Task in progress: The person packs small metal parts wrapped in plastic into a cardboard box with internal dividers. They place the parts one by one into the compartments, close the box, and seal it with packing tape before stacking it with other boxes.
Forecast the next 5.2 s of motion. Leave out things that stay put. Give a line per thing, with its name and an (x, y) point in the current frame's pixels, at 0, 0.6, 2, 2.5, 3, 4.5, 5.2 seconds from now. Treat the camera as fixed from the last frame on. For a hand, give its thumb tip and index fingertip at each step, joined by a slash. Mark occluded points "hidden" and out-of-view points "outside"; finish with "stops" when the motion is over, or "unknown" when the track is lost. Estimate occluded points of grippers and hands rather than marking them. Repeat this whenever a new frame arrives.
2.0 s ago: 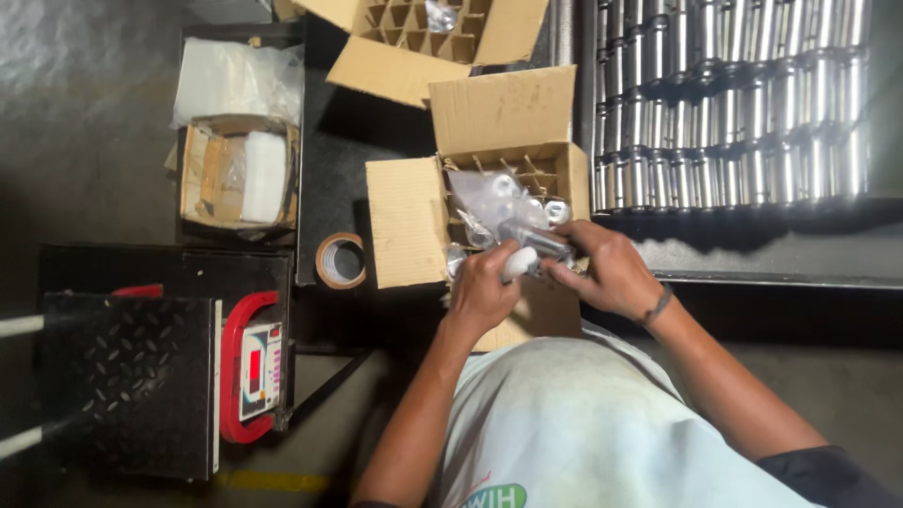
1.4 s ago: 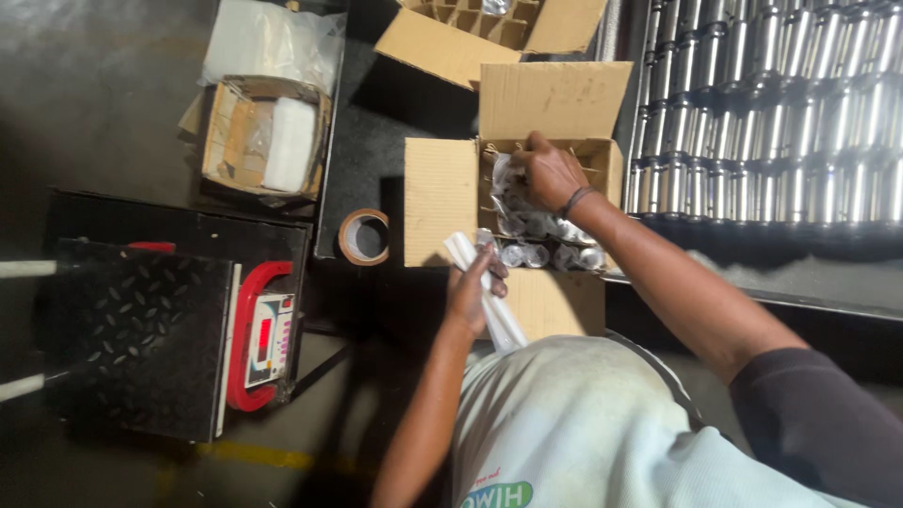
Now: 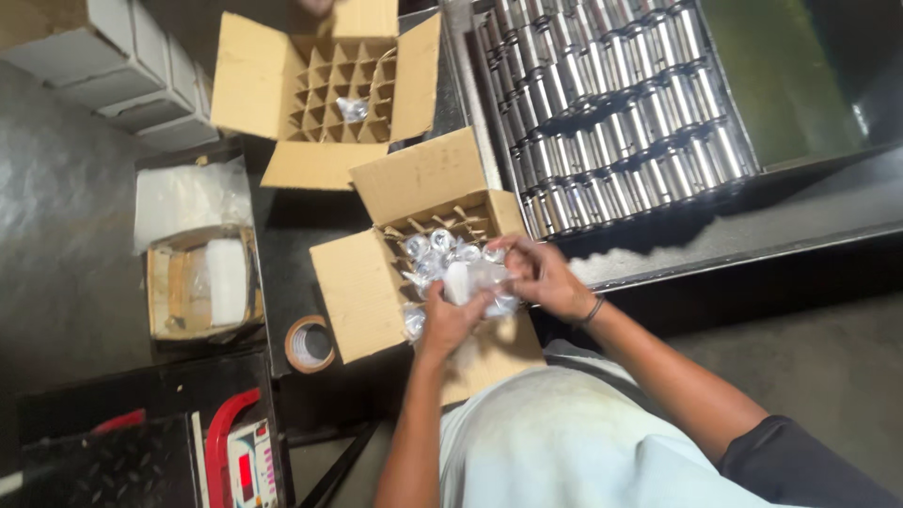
bundle of white plastic bags: (457, 284) (456, 267) (432, 291) (451, 286) (480, 263) (475, 270) (493, 334)
shiny steel cylinder: hidden hidden hidden hidden hidden (536, 255) (510, 305)
clear plastic bag: (487, 279) (476, 248) (492, 298) (491, 283) (521, 220) (492, 204) (454, 313)
left hand: (481, 288)/(478, 290) (474, 260)/(467, 258) (450, 271)/(446, 270) (462, 255)/(473, 247) (505, 258)/(490, 254) (500, 263)/(501, 260) (503, 331)/(501, 332)
right hand: (503, 287)/(491, 243) (584, 217)/(568, 230) (501, 260)/(506, 233) (511, 295)/(484, 247) (530, 237)/(559, 191) (562, 243)/(551, 269) (502, 324)/(477, 307)

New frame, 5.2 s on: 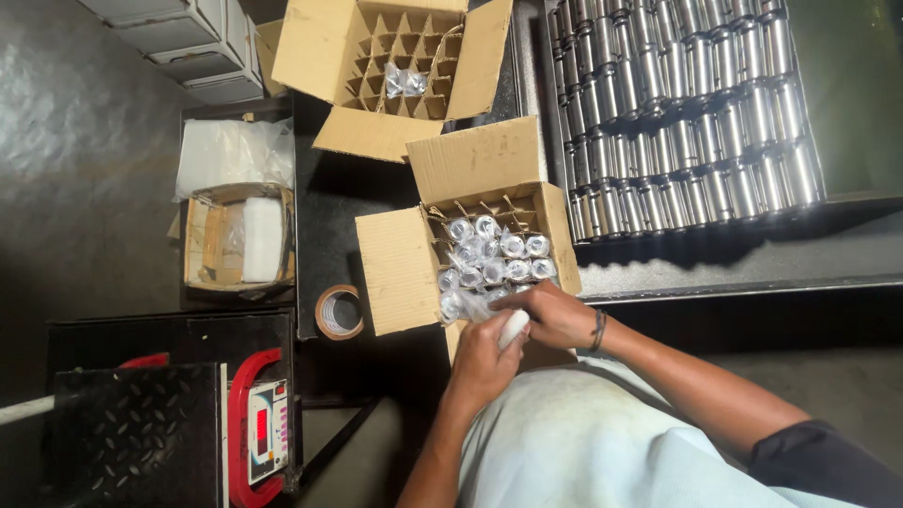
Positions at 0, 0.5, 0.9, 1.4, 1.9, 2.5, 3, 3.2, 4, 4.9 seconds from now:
bundle of white plastic bags: (512, 329) (432, 373) (428, 359) (459, 324) (506, 248) (521, 271) (533, 265) (519, 236) (520, 242) (507, 246)
shiny steel cylinder: (531, 303) (508, 333) (443, 261) (427, 239) stops
clear plastic bag: (477, 303) (500, 334) (446, 266) (441, 246) (441, 246) (441, 246) (441, 246) (441, 246) hidden hidden
clear plastic bag: hidden hidden hidden hidden hidden hidden hidden hidden (538, 271) (540, 240)
left hand: (522, 328)/(521, 328) (428, 328)/(430, 340) (417, 314)/(416, 322) (459, 304)/(463, 291) (441, 269)/(451, 257) (519, 239)/(517, 212) (541, 229)/(542, 256) (531, 229)/(534, 216) (547, 248)/(536, 256) (533, 243)/(528, 245)
right hand: (521, 320)/(498, 300) (508, 334)/(484, 322) (435, 273)/(429, 250) (463, 292)/(442, 273) (558, 246)/(536, 234) (533, 293)/(526, 286) (531, 291)/(518, 281) (530, 255)/(532, 264) (564, 278)/(574, 248) (638, 249)/(612, 266)

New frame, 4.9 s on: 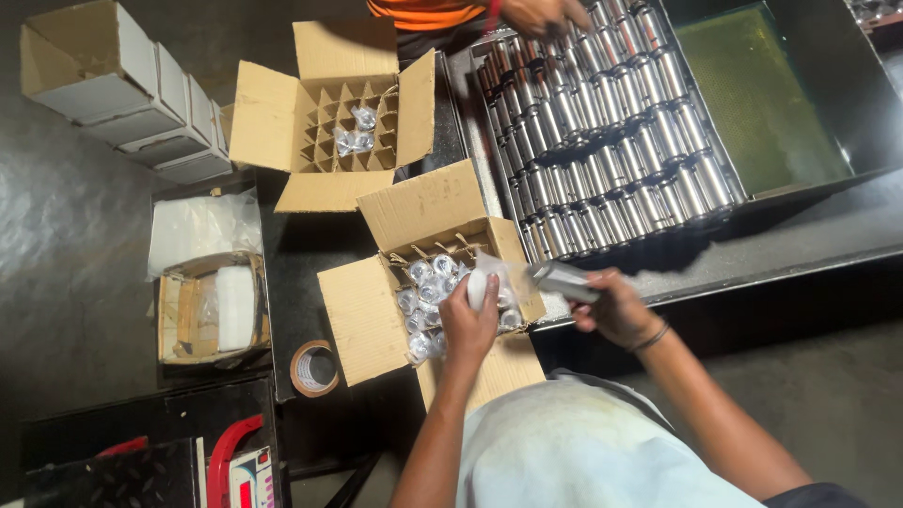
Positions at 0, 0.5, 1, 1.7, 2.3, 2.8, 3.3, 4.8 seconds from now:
bundle of white plastic bags: (477, 289) (452, 347) (404, 409) (392, 364) (457, 296) (463, 304) (425, 283) (381, 401)
shiny steel cylinder: (567, 282) (492, 320) (442, 295) (380, 264) stops
shiny steel cylinder: hidden hidden hidden hidden hidden hidden (644, 185) (362, 247)
clear plastic bag: (505, 279) (484, 325) (440, 299) (382, 264) (382, 264) (382, 264) (382, 264) hidden
clear plastic bag: hidden hidden hidden hidden (501, 311) (495, 292) (459, 259) (362, 247)
left hand: (500, 283)/(496, 285) (454, 312)/(461, 313) (388, 365)/(393, 374) (384, 342)/(389, 326) (486, 302)/(483, 304) (480, 306)/(473, 301) (445, 276)/(442, 289) (355, 353)/(363, 362)
right hand: (594, 275)/(575, 293) (493, 310)/(485, 297) (383, 269)/(378, 257) (394, 343)/(395, 327) (486, 319)/(470, 282) (496, 293)/(480, 256) (637, 205)/(661, 208) (367, 245)/(367, 236)

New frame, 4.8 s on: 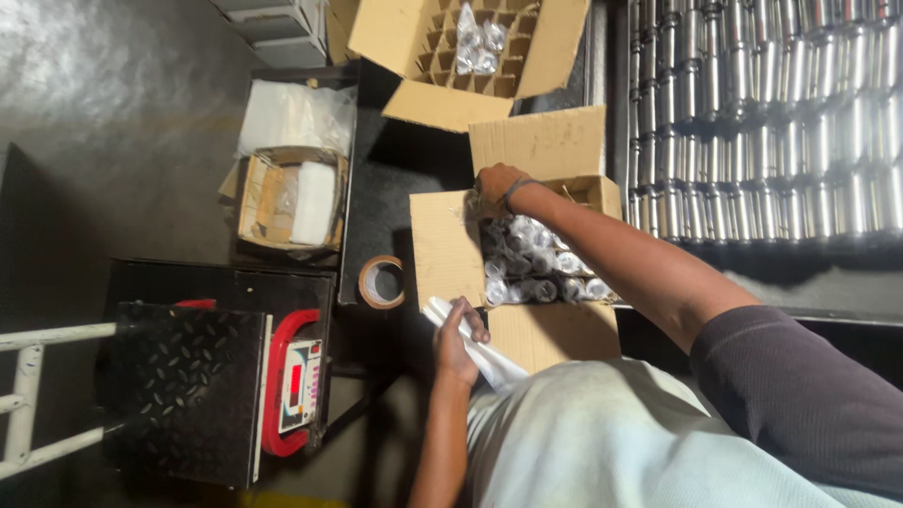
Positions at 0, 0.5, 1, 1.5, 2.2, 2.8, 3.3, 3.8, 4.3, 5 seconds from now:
bundle of white plastic bags: (476, 346) (472, 330) (470, 328) (493, 302) (527, 228) (542, 216) (542, 263) (486, 310) (499, 310) (560, 230)
shiny steel cylinder: (480, 202) (473, 203) (477, 200) (481, 176) stops
shiny steel cylinder: hidden hidden hidden hidden (766, 158) (626, 232) (581, 262) (503, 179) (497, 175) (504, 158)
clear plastic bag: hidden hidden hidden hidden (533, 209) (557, 189) (578, 265) (503, 180) (497, 175) (504, 168)
left hand: (462, 299)/(466, 309) (463, 285)/(466, 294) (470, 291)/(467, 292) (483, 282)/(497, 270) (550, 232)/(541, 233) (574, 211)/(579, 217) (552, 226)/(558, 241) (478, 262)/(480, 270) (501, 287)/(512, 279) (584, 243)/(578, 247)
right hand: (487, 201)/(487, 192) (474, 205)/(480, 199) (471, 203)/(482, 191) (519, 287)/(517, 267) (742, 170)/(761, 144) (648, 233)/(632, 257) (577, 238)/(563, 229) (503, 181)/(500, 161) (485, 170)/(502, 146) (601, 257)/(600, 232)

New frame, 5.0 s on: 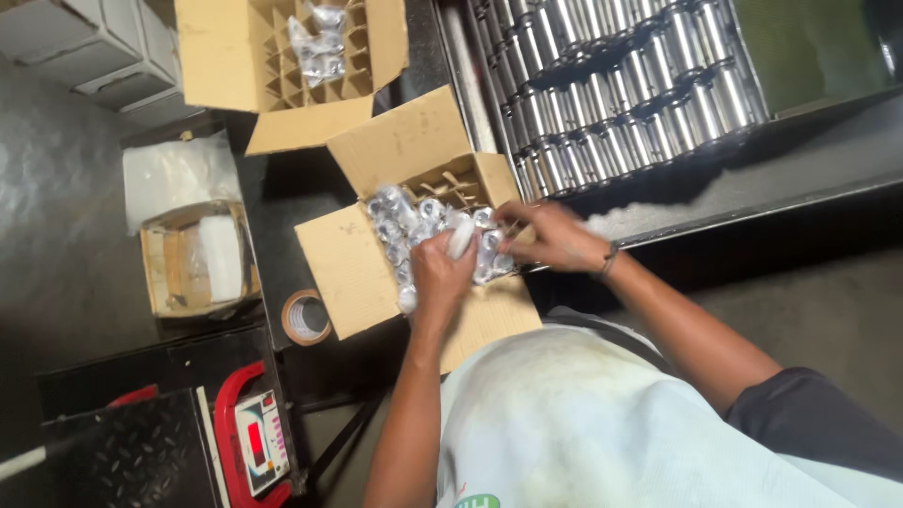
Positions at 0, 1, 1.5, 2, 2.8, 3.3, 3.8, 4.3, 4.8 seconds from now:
bundle of white plastic bags: (460, 238) (453, 258) (419, 311) (434, 307) (439, 237) (443, 233) (476, 231) (411, 311) (430, 300)
shiny steel cylinder: hidden (476, 241) (418, 184) (419, 188) (401, 182) stops
shiny steel cylinder: hidden hidden hidden hidden hidden (666, 47) (510, 225) (481, 168) (430, 175)
clear plastic bag: (485, 251) (472, 242) (417, 185) (420, 187) (402, 178) (402, 178) (402, 178) (402, 178) hidden
clear plastic bag: hidden hidden hidden hidden (483, 227) (486, 211) (472, 202) (474, 161) (430, 175)
left hand: (485, 245)/(482, 248) (467, 230)/(476, 231) (410, 269)/(416, 271) (433, 275)/(437, 264) (464, 238)/(460, 242) (460, 225)/(452, 229) (488, 230)/(488, 218) (395, 262)/(402, 271) (423, 260)/(425, 249)
right hand: (501, 254)/(495, 230) (485, 229)/(475, 202) (417, 187)/(415, 174) (412, 198)/(430, 176) (515, 217)/(513, 173) (649, 74)/(685, 71) (526, 242)/(524, 216) (474, 191)/(484, 156) (452, 227)/(453, 209)

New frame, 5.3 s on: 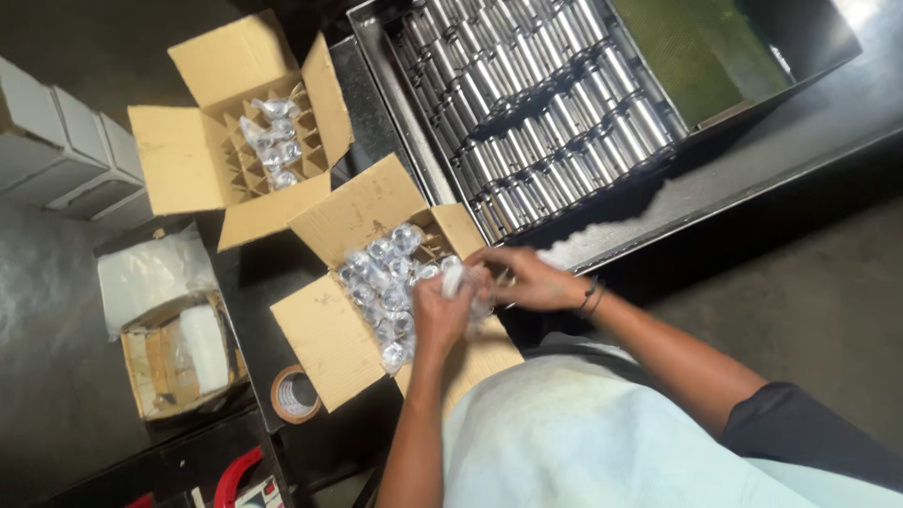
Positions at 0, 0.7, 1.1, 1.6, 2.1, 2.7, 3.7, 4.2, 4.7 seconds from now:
bundle of white plastic bags: (451, 281) (436, 283) (440, 311) (453, 340) (428, 381) (403, 408) (414, 361) (424, 330) (452, 328)
shiny steel cylinder: hidden (540, 222) (471, 280) (467, 309) (482, 360) hidden (441, 283) stops
clear plastic bag: (480, 289) (465, 262) (431, 281) (445, 296) (476, 358) hidden (441, 283) stops
clear plastic bag: hidden hidden hidden hidden hidden hidden (451, 337) (460, 313) (478, 310)
left hand: (466, 276)/(466, 281) (458, 271)/(454, 281) (459, 302)/(457, 301) (471, 329)/(472, 335) (436, 347)/(438, 348) (381, 375)/(380, 373) (401, 332)/(406, 319) (446, 326)/(432, 323) (466, 320)/(459, 329)
right hand: (483, 303)/(474, 273) (561, 214)/(552, 230) (481, 292)/(470, 263) (483, 316)/(469, 306) (473, 340)/(453, 353) (411, 264)/(416, 262) (446, 319)/(449, 317) (517, 290)/(516, 241) (575, 227)/(580, 247)

